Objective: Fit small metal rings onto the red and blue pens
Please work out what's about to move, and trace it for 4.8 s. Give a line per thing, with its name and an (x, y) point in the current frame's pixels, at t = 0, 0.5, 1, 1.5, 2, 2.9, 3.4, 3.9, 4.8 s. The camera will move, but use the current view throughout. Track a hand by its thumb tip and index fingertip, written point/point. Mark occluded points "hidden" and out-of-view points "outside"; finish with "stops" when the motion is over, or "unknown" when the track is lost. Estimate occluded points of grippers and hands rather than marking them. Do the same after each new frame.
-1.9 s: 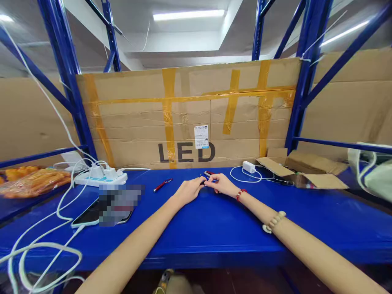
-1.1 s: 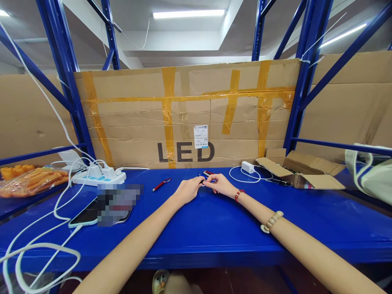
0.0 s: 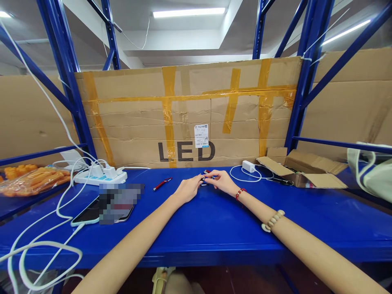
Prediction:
right hand: (205, 180)/(203, 178) (205, 181)/(207, 182) (204, 183)/(209, 185) (203, 182)/(207, 185) (203, 181)/(206, 185) (203, 183)/(206, 186) (203, 187)/(205, 188) (204, 189)/(205, 189) (205, 182)/(207, 184)

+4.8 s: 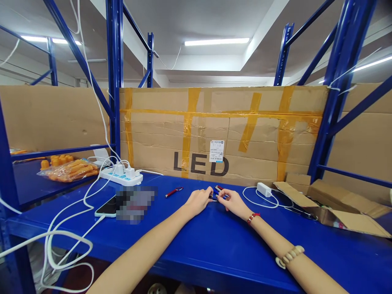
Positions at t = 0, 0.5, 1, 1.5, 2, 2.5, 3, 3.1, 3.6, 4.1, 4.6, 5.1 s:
left hand: (212, 200)/(212, 195) (211, 196)/(214, 193) (212, 198)/(216, 196) (212, 196)/(216, 194) (213, 196)/(217, 193) (214, 198)/(215, 198) (214, 197)/(215, 198) (214, 196)/(216, 193) (213, 197)/(217, 189) (214, 198)/(219, 190) (213, 197)/(221, 189) (212, 193)/(215, 190)

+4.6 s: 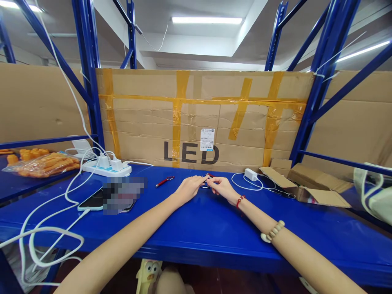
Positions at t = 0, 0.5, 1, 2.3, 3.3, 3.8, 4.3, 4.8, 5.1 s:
left hand: (203, 184)/(210, 176) (202, 180)/(205, 177) (203, 179)/(206, 179) (204, 184)/(206, 183) (203, 180)/(205, 178) (204, 181)/(207, 180) (205, 183)/(208, 181) (205, 181)/(208, 175) (205, 180)/(210, 176)
right hand: (206, 180)/(206, 186) (205, 178)/(206, 181) (207, 178)/(205, 177) (206, 182)/(210, 186) (207, 179)/(206, 176) (208, 180)/(206, 181) (207, 182)/(208, 183) (208, 178)/(205, 178) (208, 176)/(206, 179)

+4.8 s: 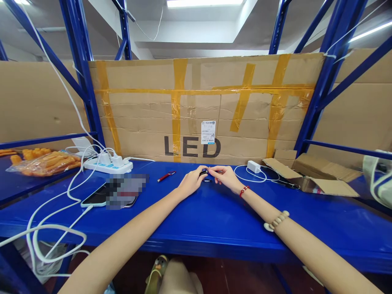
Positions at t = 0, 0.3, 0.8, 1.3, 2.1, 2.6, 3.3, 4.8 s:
left hand: (207, 175)/(210, 168) (206, 173)/(211, 170) (206, 174)/(208, 173) (207, 176)/(208, 175) (206, 173)/(209, 173) (206, 175)/(211, 173) (207, 179)/(209, 178) (206, 177)/(206, 175)
right hand: (209, 171)/(207, 171) (209, 170)/(208, 172) (210, 172)/(208, 173) (208, 174)/(210, 177) (210, 173)/(208, 169) (210, 174)/(209, 175) (209, 177)/(209, 180) (207, 175)/(210, 180)

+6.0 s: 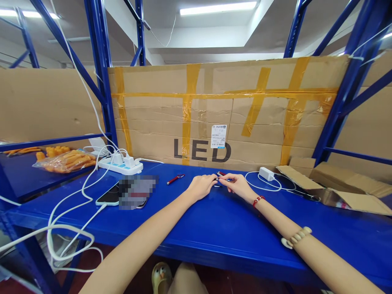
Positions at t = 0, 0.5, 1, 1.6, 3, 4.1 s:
left hand: (217, 181)/(216, 179) (217, 181)/(216, 180) (217, 182)/(216, 180) (218, 182)/(216, 181) (218, 184)/(217, 184) (185, 162)/(185, 161)
right hand: (219, 180)/(219, 181) (220, 180)/(220, 182) (220, 181)/(219, 182) (220, 181)/(220, 183) (219, 181)/(220, 186) (215, 185)/(216, 188)

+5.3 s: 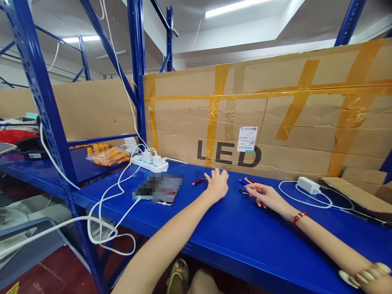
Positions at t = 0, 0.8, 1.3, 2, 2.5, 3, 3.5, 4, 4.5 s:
left hand: (226, 176)/(227, 176) (245, 188)/(244, 186) (245, 186)/(245, 184) (247, 186)/(246, 185) (247, 185)/(247, 186) (248, 185)/(249, 185) (249, 186)/(251, 183) stops
right hand: (246, 189)/(244, 188) (245, 184)/(245, 183) (247, 184)/(245, 181) (249, 184)/(245, 180) (253, 180)/(248, 179) (254, 184)/(248, 183) (253, 184)/(248, 185) (254, 183)/(250, 190) (254, 183)/(251, 190)

